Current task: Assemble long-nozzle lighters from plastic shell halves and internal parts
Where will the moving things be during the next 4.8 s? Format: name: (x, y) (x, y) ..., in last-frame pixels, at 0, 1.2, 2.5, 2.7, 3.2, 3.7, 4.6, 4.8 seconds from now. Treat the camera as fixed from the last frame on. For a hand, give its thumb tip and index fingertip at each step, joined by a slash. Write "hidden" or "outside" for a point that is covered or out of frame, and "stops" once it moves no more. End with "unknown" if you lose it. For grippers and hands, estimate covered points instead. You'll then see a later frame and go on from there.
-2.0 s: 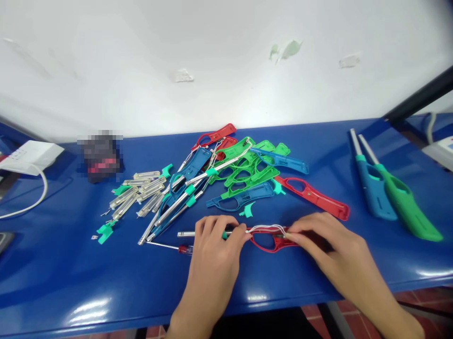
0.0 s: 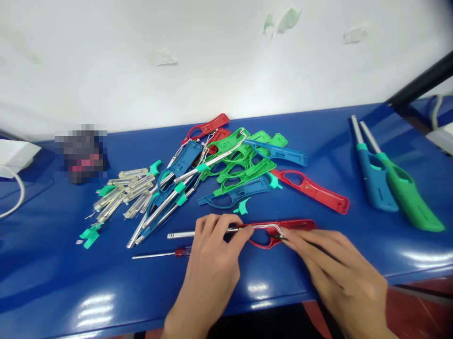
teal plastic trigger: (242, 206) (242, 206) (242, 206) (242, 206) (242, 206) (242, 206) (245, 206) (248, 225)
left hand: (227, 235)/(253, 228) (230, 234)/(253, 225) (265, 253)/(279, 239) (265, 254)/(277, 241) (171, 259)/(188, 249) (214, 230)/(225, 222) (244, 213)/(246, 195) (250, 226)/(256, 216)
right hand: (302, 244)/(283, 235) (286, 257)/(281, 242) (294, 252)/(285, 237) (290, 249)/(278, 234) (301, 252)/(289, 238) (296, 248)/(290, 237) (294, 245)/(290, 237) (296, 244)/(293, 235)

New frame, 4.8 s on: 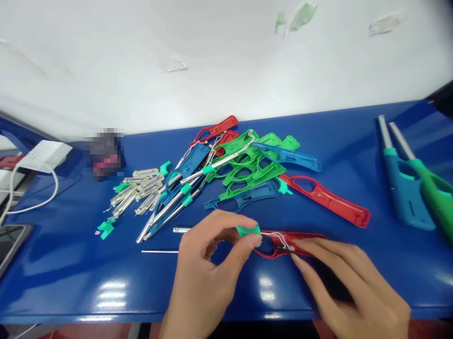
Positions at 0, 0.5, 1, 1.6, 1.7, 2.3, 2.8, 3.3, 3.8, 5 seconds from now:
teal plastic trigger: (250, 232) (288, 280) (290, 263) (274, 245) (273, 243) (273, 244) (272, 243) (270, 241) (270, 241) (272, 246)
left hand: (252, 233)/(257, 223) (276, 268)/(289, 286) (268, 259)/(285, 250) (265, 247)/(277, 236) (265, 245)/(275, 234) (267, 246)/(275, 232) (268, 246)/(276, 233) (264, 245)/(271, 232) (262, 244)/(270, 230) (269, 252)/(275, 234)
right hand: (303, 256)/(299, 246) (296, 277)/(285, 275) (293, 267)/(290, 263) (300, 257)/(295, 251) (295, 252)/(293, 244) (289, 245)/(287, 243) (288, 246)/(289, 244) (288, 244)/(290, 244) (293, 242)/(294, 244) (292, 240)/(293, 247)

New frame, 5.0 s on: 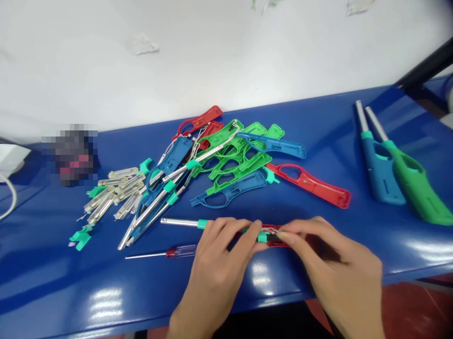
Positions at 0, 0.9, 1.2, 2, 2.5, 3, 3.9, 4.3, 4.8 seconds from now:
left hand: (259, 243)/(263, 224) (250, 247)/(267, 235) (252, 248)/(266, 236) (240, 243)/(265, 225) (244, 231)/(251, 224) (241, 230)/(254, 228) (242, 230)/(251, 228) (239, 230)/(250, 228) (237, 235)/(250, 217)
right hand: (280, 228)/(282, 235) (282, 237)/(285, 243) (280, 238)/(284, 244) (287, 245)/(281, 246) (286, 244)/(281, 245) (287, 243)/(280, 244) (284, 240)/(278, 243) (280, 237)/(276, 243) (261, 242)/(257, 224)

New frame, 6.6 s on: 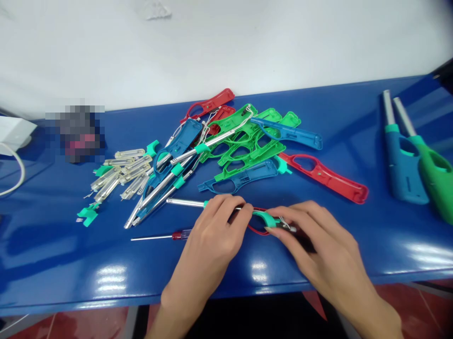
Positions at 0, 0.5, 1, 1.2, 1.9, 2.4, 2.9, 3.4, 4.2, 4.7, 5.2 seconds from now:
left hand: (241, 216)/(253, 208) (241, 220)/(251, 215) (242, 214)/(250, 214) (242, 212)/(251, 213) (242, 215)/(252, 211) (247, 216)/(258, 201) (244, 225)/(261, 207) (243, 223)/(259, 205) (262, 227)/(268, 210) (261, 226)/(269, 215) (264, 229)/(268, 215)
right hand: (273, 228)/(269, 213) (272, 227)/(270, 213) (273, 229)/(271, 215) (273, 228)/(270, 214) (271, 226)/(271, 211) (272, 226)/(270, 215) (272, 225)/(268, 215) (270, 226)/(268, 217) (289, 232)/(282, 219) (292, 230)/(290, 232) (282, 227)/(288, 229)

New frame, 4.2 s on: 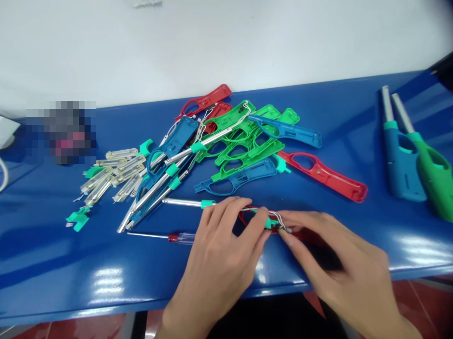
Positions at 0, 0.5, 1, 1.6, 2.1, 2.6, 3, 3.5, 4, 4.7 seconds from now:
red lighter shell half with metal nozzle and wires: (263, 218) (263, 219) (263, 219) (264, 220) (262, 219) (261, 219) (260, 218) (265, 219) (272, 228) (273, 227)
teal plastic trigger: (269, 222) (269, 224) (268, 223) (269, 224) (265, 223) (264, 223) (263, 223) (268, 222) (281, 232) (277, 229)
left hand: (261, 229)/(266, 211) (259, 228)/(268, 216) (263, 231)/(267, 216) (264, 230)/(268, 215) (260, 230)/(267, 214) (260, 231)/(266, 213) (256, 230)/(265, 213) (250, 231)/(265, 210) (271, 225)/(272, 218) (273, 223)/(259, 223)
right hand: (288, 234)/(281, 220) (292, 231)/(289, 233) (281, 228)/(287, 230) (273, 225)/(288, 230) (270, 227)/(284, 228) (271, 227)/(290, 221) (270, 228)/(289, 221) (295, 240)/(291, 214) (303, 247)/(285, 218) (299, 239)/(279, 217)

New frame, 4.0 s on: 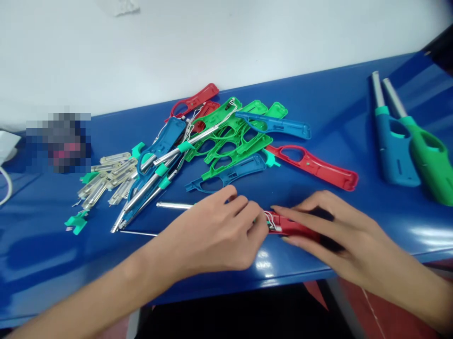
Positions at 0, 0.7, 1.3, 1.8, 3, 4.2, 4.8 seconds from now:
teal plastic trigger: (268, 225) (265, 222) (264, 222) (264, 222) (257, 221) (267, 221) (260, 222)
left hand: (257, 218)/(261, 212) (259, 216)/(249, 218) (259, 216)/(255, 213) (261, 211)/(257, 212) (261, 230)/(262, 213) (267, 200)/(259, 214) (240, 223)/(270, 204)
right hand: (292, 238)/(273, 211) (288, 231)/(267, 210) (288, 232)/(269, 209) (288, 229)/(269, 209) (287, 231)/(267, 211) (286, 227)/(271, 213) (283, 230)/(272, 211)

